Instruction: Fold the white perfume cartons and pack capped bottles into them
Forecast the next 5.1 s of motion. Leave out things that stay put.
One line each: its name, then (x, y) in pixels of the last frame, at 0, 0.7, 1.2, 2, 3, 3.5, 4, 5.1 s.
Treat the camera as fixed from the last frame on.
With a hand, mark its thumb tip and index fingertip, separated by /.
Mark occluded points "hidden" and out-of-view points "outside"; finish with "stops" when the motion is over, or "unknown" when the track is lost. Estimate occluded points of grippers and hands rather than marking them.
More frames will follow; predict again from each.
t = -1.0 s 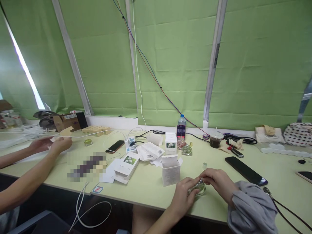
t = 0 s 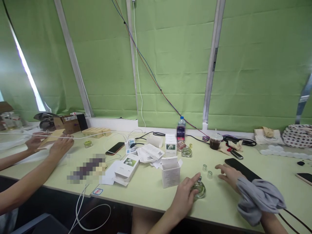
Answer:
round green glass perfume bottle: (199, 190) (199, 189) (197, 189) (197, 190) (198, 189) (198, 189) (199, 190) (202, 174)
silver perfume cap: (210, 174) (204, 172) (200, 178) (200, 181) (202, 178) (202, 178) (203, 179) (213, 168)
white carton with green picture: (171, 176) (171, 176) (171, 176) (171, 176) (171, 176) (171, 176) (171, 176) (185, 174)
left hand: (197, 190)/(200, 174) (198, 190)/(200, 178) (196, 192)/(195, 176) (196, 193)/(195, 176) (195, 199)/(198, 184) (195, 199)/(198, 183) (197, 198)/(199, 183) (183, 183)/(185, 169)
right hand: (220, 174)/(215, 171) (206, 172)/(203, 170) (202, 175)/(196, 175) (202, 178)/(197, 180) (204, 176)/(199, 176) (203, 177)/(200, 176) (205, 189)/(194, 175) (210, 172)/(207, 163)

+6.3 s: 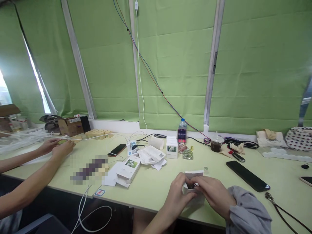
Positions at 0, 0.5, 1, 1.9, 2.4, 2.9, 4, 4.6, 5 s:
left hand: (194, 194)/(191, 188) (197, 193)/(196, 183) (196, 198)/(197, 183) (192, 193)/(188, 173) (186, 191)/(188, 169) (182, 171)/(186, 166) (185, 180)/(186, 177) (187, 179)/(185, 178) (187, 178)/(182, 176)

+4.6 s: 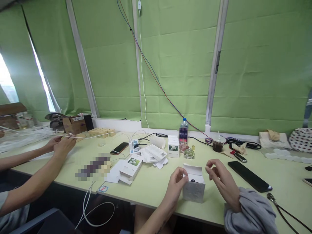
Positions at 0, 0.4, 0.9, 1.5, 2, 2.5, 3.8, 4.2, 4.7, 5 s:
left hand: (188, 177)/(186, 177) (189, 177)/(183, 175) (185, 177)/(182, 176) (185, 175)/(182, 177) (189, 179)/(183, 176) (184, 182)/(184, 177) (181, 177)/(184, 185) (182, 178)/(184, 186) (187, 187)/(191, 173) (184, 184)/(191, 170)
right hand: (206, 167)/(205, 168) (199, 171)/(195, 172) (199, 178)/(193, 177) (198, 177)/(192, 180) (198, 179)/(192, 180) (198, 180)/(190, 179) stops

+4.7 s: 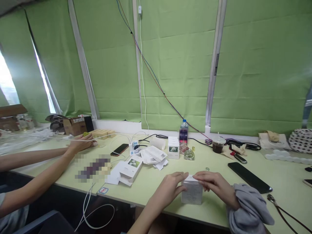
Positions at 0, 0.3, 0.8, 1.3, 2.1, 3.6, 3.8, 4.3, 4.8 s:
white carton with green picture: (192, 192) (191, 191) (191, 191) (191, 191) (195, 194) (198, 193) (189, 182) stops
left hand: (187, 189)/(191, 174) (184, 186)/(192, 171) (182, 185)/(190, 169) (184, 191)/(185, 163) (192, 195)/(185, 165) (193, 194)/(190, 170) (188, 187)/(186, 172) (183, 184)/(182, 168) (184, 188)/(187, 170)
right hand: (198, 181)/(190, 181) (198, 181)/(189, 181) (202, 183)/(190, 177) (199, 184)/(191, 177) (197, 183)/(186, 180) (194, 178)/(191, 177) (201, 172)/(198, 167) (195, 180)/(188, 170) (197, 175)/(195, 170)

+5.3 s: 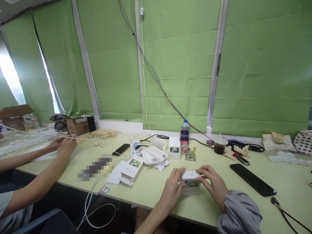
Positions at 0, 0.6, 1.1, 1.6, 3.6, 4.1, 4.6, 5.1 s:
white carton with green picture: (191, 183) (190, 183) (191, 183) (188, 184) hidden (175, 153) stops
white carton with pink picture: (157, 155) (157, 155) (157, 155) (157, 155) (157, 155) (156, 155) (157, 155) (171, 169)
left hand: (183, 184)/(187, 170) (181, 184)/(191, 172) (181, 184)/(191, 171) (179, 181)/(186, 166) (175, 190)/(176, 182) (175, 189)/(176, 183) (174, 188)/(175, 184) (167, 182)/(169, 167)
right hand: (199, 175)/(195, 173) (199, 176)/(193, 173) (198, 176)/(192, 173) (196, 178)/(190, 168) unknown

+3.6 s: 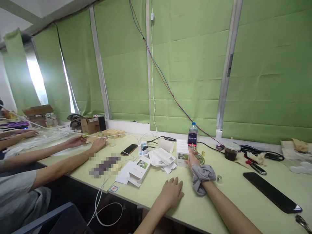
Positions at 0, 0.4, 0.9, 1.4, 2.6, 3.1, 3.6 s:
white carton with pink picture: (164, 157) (165, 156) (165, 156) (180, 172) (179, 189) (183, 192) (178, 176)
left hand: (183, 194)/(184, 185) (184, 193)/(184, 187) (183, 192)/(183, 188) (175, 185)/(178, 170) (179, 183)/(180, 166) (185, 199)/(186, 166) (168, 178)/(184, 163)

